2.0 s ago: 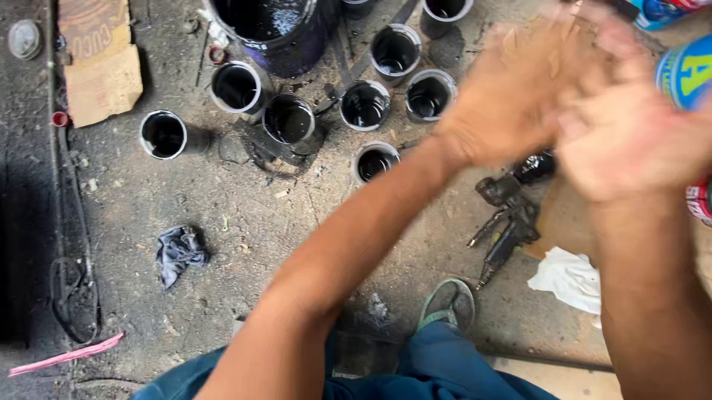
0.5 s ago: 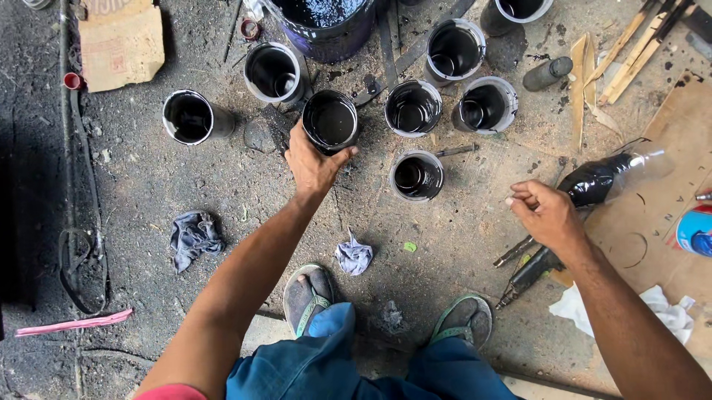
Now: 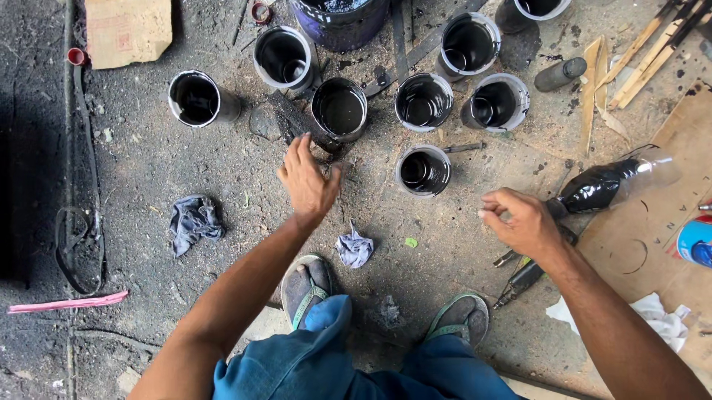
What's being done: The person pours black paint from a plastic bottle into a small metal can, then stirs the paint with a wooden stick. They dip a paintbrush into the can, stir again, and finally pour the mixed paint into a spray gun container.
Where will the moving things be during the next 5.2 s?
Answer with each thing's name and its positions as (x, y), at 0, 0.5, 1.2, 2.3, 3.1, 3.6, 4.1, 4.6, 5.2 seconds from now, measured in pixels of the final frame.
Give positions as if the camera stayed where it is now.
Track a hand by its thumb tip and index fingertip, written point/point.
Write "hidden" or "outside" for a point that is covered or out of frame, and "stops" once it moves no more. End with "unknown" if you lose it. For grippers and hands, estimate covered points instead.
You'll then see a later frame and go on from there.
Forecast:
tall paint-coated cut plastic bottle: (339, 110) (339, 110) (339, 110) (347, 106) (479, 189) (482, 198) (477, 190) (487, 188) (491, 187)
small pale lavender rag: (354, 248) (363, 257) (357, 257) (322, 219) (338, 216) (327, 223) stops
left hand: (336, 161)/(308, 135) (369, 264)/(375, 236) (355, 241)/(340, 238) (320, 226)/(312, 220) (335, 235)/(331, 227) (348, 257)/(344, 249) stops
right hand: (486, 213)/(482, 204) (477, 226)/(474, 217) (362, 250)/(362, 239) (329, 137)/(366, 105) (462, 199)/(484, 162) (498, 228)/(517, 178) (507, 217)/(516, 171) (523, 217)/(527, 167) (527, 215)/(530, 165)

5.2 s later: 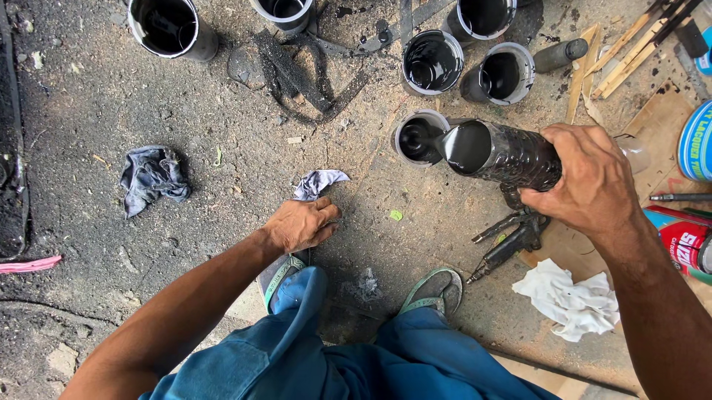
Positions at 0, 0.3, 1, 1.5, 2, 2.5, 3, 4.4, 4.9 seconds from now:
tall paint-coated cut plastic bottle: (502, 154) (500, 154) (494, 167) (486, 184) (366, 77) (345, 68) (353, 56) stops
black paint-soaked mesh cloth: (299, 80) (299, 80) (299, 80) (293, 75) (279, 84) (279, 75) (292, 83) stops
spray gun with plastic bottle hopper: (526, 223) (526, 223) (526, 223) (526, 223) (526, 223) (526, 223) (526, 223) (551, 203) (468, 247)
left hand: (336, 225)/(331, 215) (336, 224)/(329, 214) (325, 184)/(318, 180) (303, 121)/(310, 108) (280, 124)/(274, 117) (277, 131)/(278, 124) (300, 145)/(299, 143) (442, 292)/(440, 211) (419, 321)/(428, 216)
right hand: (529, 187)/(541, 136) (526, 187)/(538, 139) (490, 224)/(480, 169) (457, 222)/(471, 182) (340, 145)/(366, 133) (315, 110)/(354, 84) (359, 258)/(346, 231) (497, 244)/(521, 239) (410, 286)/(440, 253)

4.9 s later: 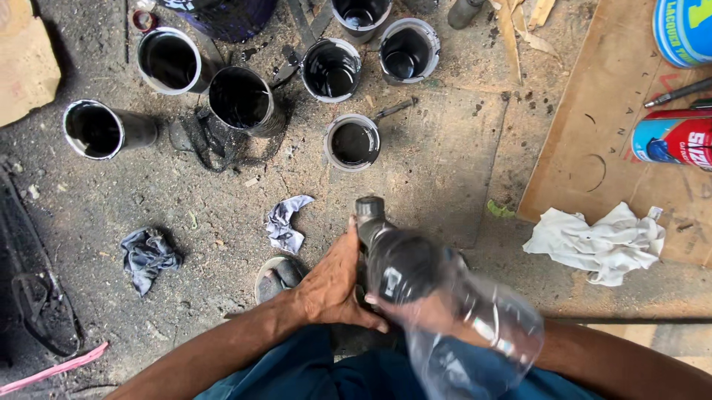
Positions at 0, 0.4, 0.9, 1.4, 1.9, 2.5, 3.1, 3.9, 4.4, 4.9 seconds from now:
spray gun with plastic bottle hopper: (387, 247) (361, 240) (366, 230) (312, 242) (268, 241) (208, 217) (207, 222) (210, 215) stops
wooden stirring stick: hidden hidden hidden hidden hidden hidden hidden hidden (411, 151) (374, 154)
left hand: (383, 327)/(368, 219) (349, 239)/(369, 248) (364, 286)/(342, 219) (324, 284)/(306, 222) (263, 257)/(285, 256) (236, 262)/(181, 218) (230, 265)/(180, 220) (240, 260)/(183, 216) (326, 192)/(300, 146) (349, 177)/(349, 128)
right hand: (371, 294)/(394, 251) (360, 302)/(369, 240) (380, 284)/(377, 251) (405, 244)/(403, 232) (418, 124)/(411, 105) (419, 123)/(416, 104) (524, 43)/(534, 16) (698, 4)/(680, 6) (424, 153)/(438, 143) (375, 161)/(371, 150)

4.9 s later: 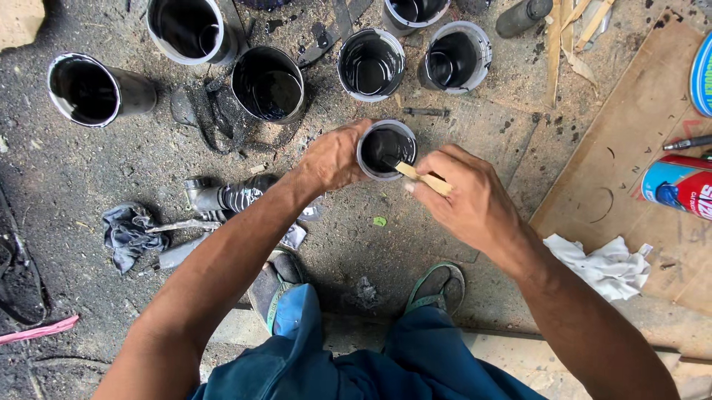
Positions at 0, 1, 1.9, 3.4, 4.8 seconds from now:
small clear plastic cup of black paint: (387, 150) (400, 245) (389, 253) (400, 241) (393, 167)
wooden stirring stick: (418, 176) (454, 299) (478, 290) (465, 288) (428, 200)
left hand: (373, 183)/(381, 131) (402, 269)/(402, 205) (394, 267)/(399, 210) (402, 257)/(400, 203) (377, 198)/(396, 151)
right hand: (419, 183)/(416, 171) (443, 310)/(442, 310) (462, 317)/(460, 309) (454, 297)/(448, 300) (548, 41)/(556, 26)

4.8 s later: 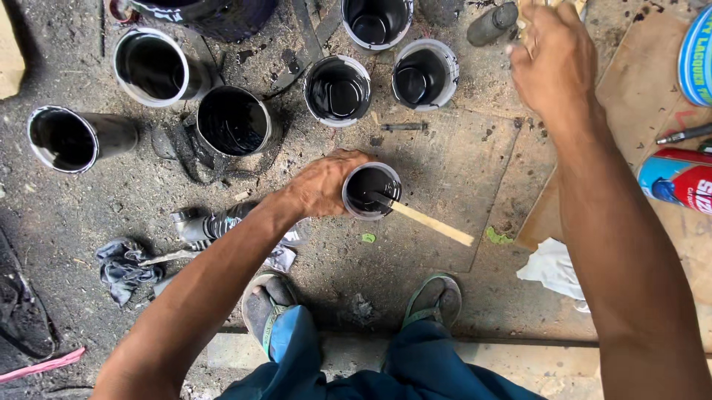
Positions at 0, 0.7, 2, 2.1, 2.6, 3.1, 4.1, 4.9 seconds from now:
small gray bottle: (491, 24) (484, 94) (360, 227) (347, 228) (311, 237) (323, 229) (358, 240) (357, 239)
small dark bottle cap: (506, 14) (506, 89) (456, 197) (465, 157) (455, 159) (447, 159) stops
thin paint-stained syringe: (404, 127) (404, 127) (404, 127) (404, 127) (399, 130) (440, 153) (375, 299) (411, 294)
left hand: (364, 217)/(379, 169) (332, 214)/(358, 153) (363, 245)/(368, 192) (352, 243)/(358, 194) (321, 250)/(320, 206) (331, 239)/(330, 197) (350, 249)/(359, 202) (352, 249)/(359, 201)
right hand: (523, 49)/(528, 34) (504, 93)/(517, 72) (453, 196)/(450, 184) (462, 165)/(464, 148) (425, 138)/(421, 125) (453, 155)/(456, 147) (401, 273)/(379, 271) (428, 268)/(418, 255)

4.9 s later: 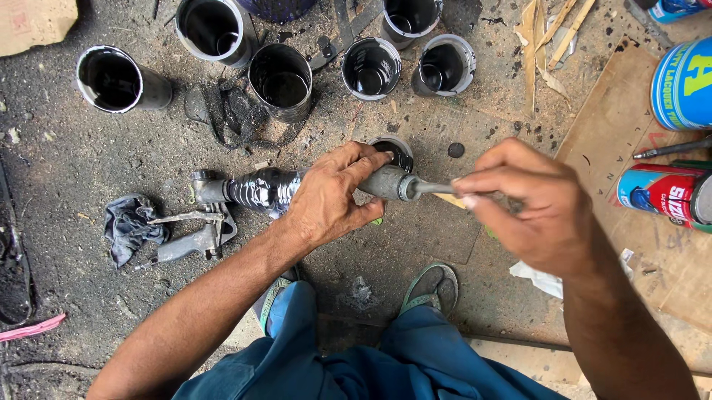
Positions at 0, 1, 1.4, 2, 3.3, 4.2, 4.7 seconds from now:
wooden stirring stick: (447, 198) (447, 198) (447, 198) (447, 198) (447, 198) (447, 198) (421, 175)
small gray bottle: (389, 183) (388, 177) (387, 167) (385, 165) (431, 168) (504, 55) (511, 51)
small dark bottle cap: (456, 150) (456, 150) (456, 150) (456, 150) (460, 170) (519, 49) (527, 45)
thin paint-stained syringe: (458, 190) (459, 172) (476, 151) (477, 126) stops
left hand: (378, 202)/(390, 156) (379, 197)/(389, 154) (379, 189)/(381, 149) (378, 188)/(373, 152) (421, 194)/(428, 147) (372, 206)/(344, 148) (403, 177)/(372, 137)
right hand: (460, 196)/(453, 183) (502, 174)/(496, 160) (506, 152)/(500, 144) (477, 150)/(478, 142) (433, 193)/(475, 174) (505, 65)/(527, 53) (415, 199)/(407, 187)

